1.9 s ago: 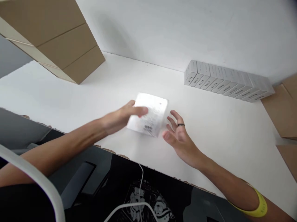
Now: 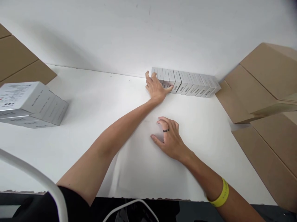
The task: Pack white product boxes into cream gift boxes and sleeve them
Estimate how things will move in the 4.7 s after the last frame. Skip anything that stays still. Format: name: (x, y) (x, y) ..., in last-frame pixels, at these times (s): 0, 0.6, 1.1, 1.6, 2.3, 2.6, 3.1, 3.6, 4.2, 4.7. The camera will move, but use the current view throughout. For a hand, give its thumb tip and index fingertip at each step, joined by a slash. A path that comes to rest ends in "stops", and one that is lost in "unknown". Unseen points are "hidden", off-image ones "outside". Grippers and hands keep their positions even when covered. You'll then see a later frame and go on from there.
bunch of four white product boxes: (163, 79) (158, 77) (147, 104) (136, 137) (137, 140) (139, 138) (140, 132) (140, 129) (139, 135) (139, 119)
left hand: (171, 87)/(157, 72) (166, 86)/(152, 73) (151, 120)/(138, 99) (136, 157)/(135, 128) (122, 177)/(136, 124) (131, 143)/(132, 114) (133, 135)/(131, 117) (131, 131)/(124, 119) (135, 133)/(126, 111) (134, 133)/(131, 116)
right hand: (154, 135)/(156, 124) (154, 134)/(156, 122) (158, 133)/(170, 117) (149, 154)/(151, 136) (153, 162)/(150, 139) (154, 159)/(152, 136) (153, 153)/(155, 129) (156, 148)/(160, 125) (160, 149)/(154, 157) (189, 130)/(191, 132)

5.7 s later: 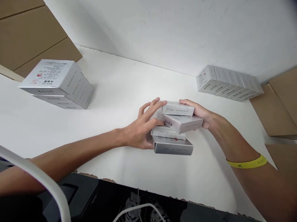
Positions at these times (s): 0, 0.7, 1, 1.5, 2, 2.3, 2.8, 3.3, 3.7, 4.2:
bunch of four white product boxes: (175, 127) (174, 119) (173, 116) (170, 118) (168, 117) (167, 120) (168, 120) (169, 123) (170, 125) (170, 129)
left hand: (162, 145)/(164, 127) (163, 140)/(162, 116) (163, 140)/(161, 117) (162, 140)/(161, 110) (164, 141)/(158, 108) (162, 145)/(163, 108) (159, 148)/(161, 110) (161, 149)/(164, 114) (159, 151)/(163, 113) (160, 154)/(165, 111)
right hand: (177, 100)/(178, 114) (212, 102)/(185, 98) (190, 99)/(186, 96) (182, 121)/(180, 109) (189, 102)/(184, 101) (175, 100)/(168, 89) (176, 105)/(173, 98) (176, 117)/(173, 103) (186, 107)/(181, 121) (185, 151)/(191, 109)

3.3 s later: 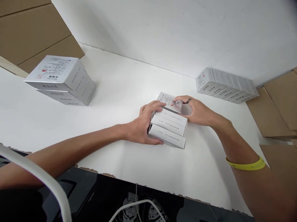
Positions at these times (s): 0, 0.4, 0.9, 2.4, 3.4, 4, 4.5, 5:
bunch of four white product boxes: (168, 121) (169, 123) (170, 126) (168, 127) (168, 125) (172, 133) (169, 141) (160, 142)
left hand: (160, 146)/(165, 112) (158, 148)/(163, 111) (159, 151)/(166, 109) (155, 122)/(165, 113) (158, 160)/(162, 108) (164, 161)/(170, 115) (155, 162)/(166, 120) (147, 163)/(159, 110)
right hand: (176, 116)/(173, 102) (185, 106)/(180, 120) (183, 148)/(190, 108) (174, 146)/(178, 143) (171, 156)/(197, 115) (169, 153)/(187, 116) (167, 160)/(188, 126) (160, 159)/(177, 121)

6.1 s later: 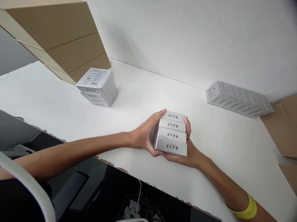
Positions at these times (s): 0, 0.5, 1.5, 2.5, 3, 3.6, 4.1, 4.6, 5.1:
bunch of four white product boxes: (172, 133) (163, 125) (155, 99) (133, 81) stops
cream gift box with hinged lid: hidden hidden hidden hidden hidden (209, 145) (207, 142) (204, 140) (208, 154)
left hand: (161, 158)/(167, 110) (162, 129)/(149, 107) (155, 121)/(143, 92) (161, 161)/(168, 150) (164, 152)/(168, 146) (174, 153)/(172, 143) (166, 148)/(165, 153) (168, 161)/(172, 162) (169, 138)/(166, 123)
right hand: (163, 156)/(173, 116) (156, 134)/(160, 106) (167, 124)/(176, 113) unknown

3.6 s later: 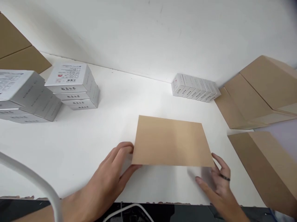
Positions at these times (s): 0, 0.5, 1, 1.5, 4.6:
white product box: (12, 88) (12, 88) (12, 88) (12, 88) (127, 124)
cream gift box with hinged lid: (173, 142) (170, 139) (167, 138) (173, 138) (173, 138)
left hand: (139, 162)/(138, 149) (131, 158)/(131, 163) (134, 172)/(139, 172) (128, 147)/(126, 130) (142, 141)/(149, 120)
right hand: (198, 175)/(211, 155) (194, 161)/(204, 160) (190, 154)/(198, 148) unknown

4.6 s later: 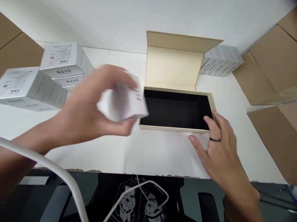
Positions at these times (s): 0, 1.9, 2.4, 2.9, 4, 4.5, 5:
white product box: (123, 100) (157, 126) (157, 126) (157, 126) hidden hidden hidden
white product box: (22, 86) hidden hidden (139, 106) (155, 128) stops
white product box: (36, 99) (36, 99) (36, 99) (36, 99) hidden (28, 96) (159, 110)

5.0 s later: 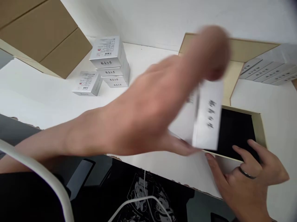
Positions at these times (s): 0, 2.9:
white product box: (200, 111) (224, 143)
white product box: (87, 84) (45, 66)
left hand: (215, 135)/(217, 68) (104, 102)/outside

